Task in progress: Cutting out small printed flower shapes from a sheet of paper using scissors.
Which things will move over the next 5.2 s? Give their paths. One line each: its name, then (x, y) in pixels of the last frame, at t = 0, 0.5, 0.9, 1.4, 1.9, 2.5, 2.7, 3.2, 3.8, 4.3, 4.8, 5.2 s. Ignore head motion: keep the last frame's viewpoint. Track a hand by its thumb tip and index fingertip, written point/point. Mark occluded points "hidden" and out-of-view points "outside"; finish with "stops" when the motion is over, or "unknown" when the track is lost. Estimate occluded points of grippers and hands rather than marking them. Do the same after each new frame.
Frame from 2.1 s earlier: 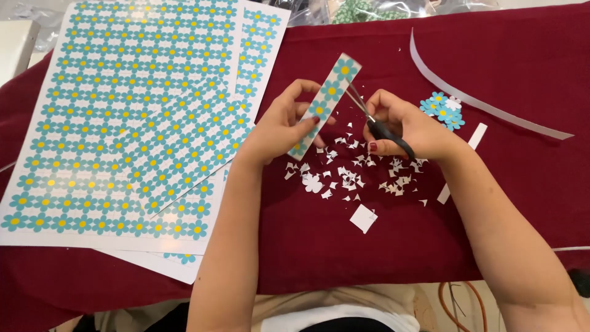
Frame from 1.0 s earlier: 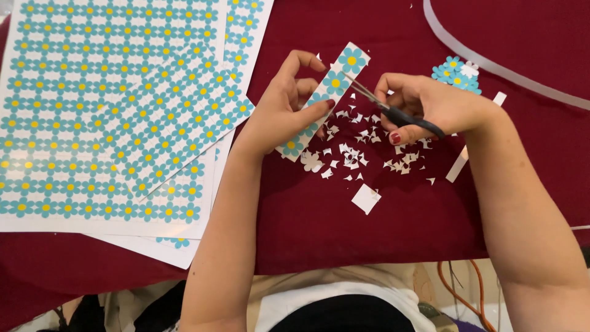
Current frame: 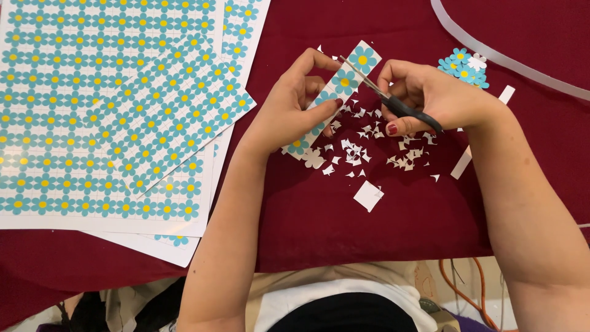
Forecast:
black-handled scissors: (388, 101) (388, 99) (388, 97) (388, 97) (388, 97) (387, 97) (387, 97) (387, 94) (400, 78) (386, 96) (383, 101) (383, 101)
flower-printed paper strip: (332, 100) (332, 96) (332, 95) (334, 95) (335, 97) (333, 96) (333, 96) (333, 95) (323, 97) (323, 76) (335, 86) (335, 87)
left hand: (338, 102)/(340, 75) (340, 96)/(336, 74) (341, 96)/(338, 75) (341, 96)/(340, 75) (342, 98)/(341, 77) (341, 97)/(339, 78) (341, 97)/(339, 77) (340, 95)/(329, 69) (340, 90)/(326, 70) (324, 73)/(322, 49) (343, 83)/(335, 74) (342, 85)/(333, 76)
right hand: (386, 133)/(387, 101) (387, 132)/(388, 98) (387, 130)/(388, 98) (386, 129)/(389, 98) (385, 130)/(388, 97) (385, 129)/(384, 95) (386, 130)/(385, 96) (387, 128)/(385, 91) (390, 115)/(399, 68) (386, 131)/(387, 92) (378, 136)/(383, 95) (377, 137)/(383, 96)

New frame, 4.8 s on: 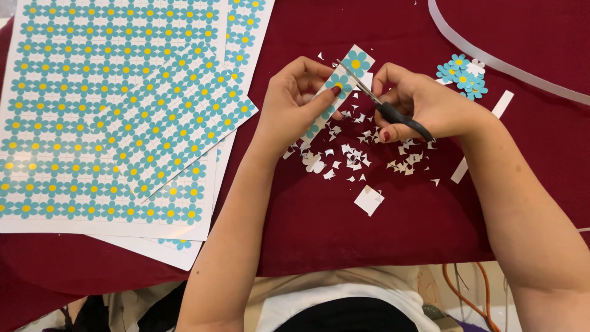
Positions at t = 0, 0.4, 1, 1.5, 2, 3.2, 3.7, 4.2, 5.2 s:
black-handled scissors: (382, 107) (382, 107) (382, 107) (381, 107) (382, 107) (382, 107) (382, 106) (382, 105) (388, 97)
left hand: (342, 90)/(334, 81) (342, 92)/(332, 83) (342, 92)/(332, 83) (342, 92)/(332, 84) (341, 92)/(332, 83) (344, 92)/(335, 85) (342, 92)/(333, 85) (342, 93)/(333, 86) (326, 84)/(327, 72)
right hand: (377, 142)/(382, 101) (377, 142)/(382, 102) (376, 142)/(383, 101) (377, 141)/(382, 101) (375, 140)/(383, 101) (376, 143)/(383, 101) (375, 142)/(383, 101) (379, 145)/(385, 101) (381, 131)/(393, 87)

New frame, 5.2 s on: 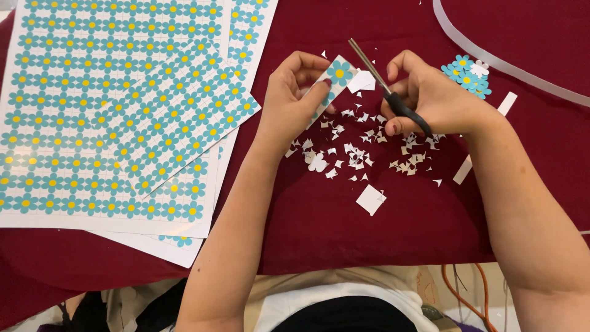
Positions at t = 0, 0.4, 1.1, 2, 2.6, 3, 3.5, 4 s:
black-handled scissors: (391, 96) (392, 92) (384, 107) (384, 103) (391, 88) stops
flower-printed paper strip: (328, 89) (324, 71) (340, 66) (348, 76) (360, 60) (359, 63) (355, 68) (354, 67)
left hand: (329, 82)/(330, 70) (328, 75)/(317, 49) (332, 75)/(324, 58) (342, 82)/(335, 77) (355, 65)/(348, 64) (357, 67)/(346, 68) (352, 71)/(341, 72) (351, 72)/(339, 72)
right hand: (383, 130)/(396, 87) (383, 125)/(397, 87) (377, 137)/(386, 100) (375, 132)/(386, 94) (378, 114)/(394, 81) (378, 114)/(397, 82) (380, 119)/(397, 83) (382, 120)/(400, 80)

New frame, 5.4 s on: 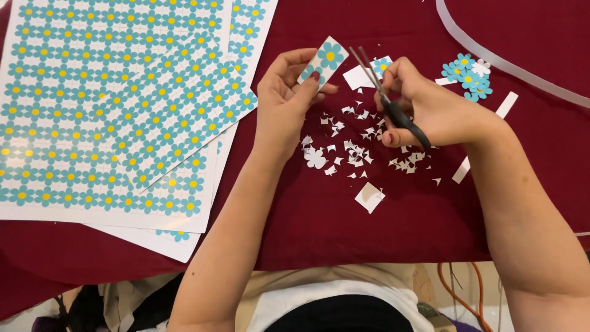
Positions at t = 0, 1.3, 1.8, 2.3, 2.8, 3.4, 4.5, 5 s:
black-handled scissors: (387, 104) (376, 109) (376, 109) (376, 108) (399, 85) (376, 105) (338, 129) (339, 128)
flower-printed paper strip: (322, 65) (345, 72) (345, 72) (344, 71) (328, 70) (345, 74) (341, 96) (342, 98)
left hand: (317, 76)/(319, 55) (338, 83)/(333, 78) (338, 83)/(332, 81) (337, 82)/(331, 78) (327, 75)/(322, 71) (338, 84)/(333, 88) (329, 94)/(333, 94) (331, 96)/(331, 100)
right hand: (379, 140)/(389, 95) (365, 139)/(381, 97) (366, 141)/(381, 98) (366, 141)/(384, 97) (370, 121)/(393, 78) (362, 156)/(367, 112) (370, 168)/(368, 116) (336, 163)/(322, 92)

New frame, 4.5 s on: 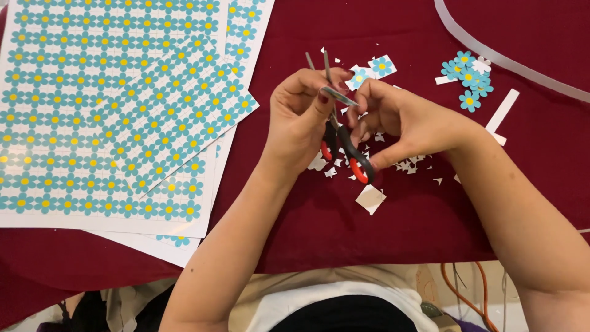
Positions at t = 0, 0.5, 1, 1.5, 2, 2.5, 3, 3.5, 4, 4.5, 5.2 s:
black-handled scissors: (337, 129) (339, 128) (341, 127) (338, 128) (362, 99) (391, 76) (400, 92) (381, 119) stops
flower-printed paper strip: (340, 96) (341, 98) (345, 101) (336, 96) (329, 79) (337, 64) (346, 72) (347, 73) (354, 80) stops
left hand: (328, 94)/(331, 95) (330, 96)/(330, 101) (336, 99)/(333, 100) (323, 93)/(325, 97) (321, 84)/(317, 77) (329, 71)/(327, 55) (339, 82)/(334, 71) (339, 83)/(334, 69) (346, 92)/(340, 74) (350, 94)/(337, 75) (349, 91)/(335, 72)
right hand: (371, 168)/(368, 116) (336, 164)/(321, 92) (332, 153)/(323, 124) (363, 147)/(324, 132) (364, 148)/(343, 124) (370, 103)/(363, 86) (384, 118)/(375, 111) (382, 152)/(375, 146) (382, 157)/(375, 145) (380, 151)/(374, 142) (373, 150)/(376, 141)

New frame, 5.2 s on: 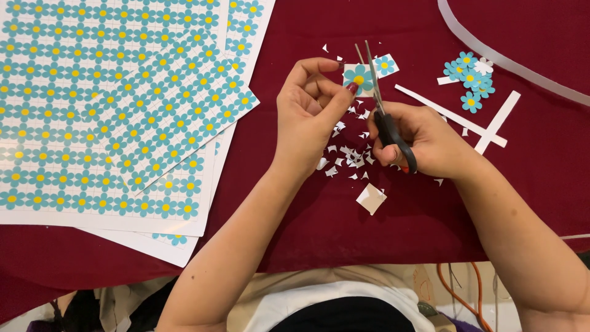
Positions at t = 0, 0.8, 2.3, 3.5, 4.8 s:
black-handled scissors: (383, 116) (383, 117) (382, 118) (380, 122) (381, 128)
left hand: (353, 90)/(338, 70) (350, 87)/(343, 75) (349, 81)/(347, 73) (350, 77)/(349, 70) (345, 82)/(337, 67)
right hand: (376, 150)/(378, 141) (380, 156)/(382, 142) (375, 160)/(372, 145) (375, 166)/(373, 150) (385, 166)/(380, 153)

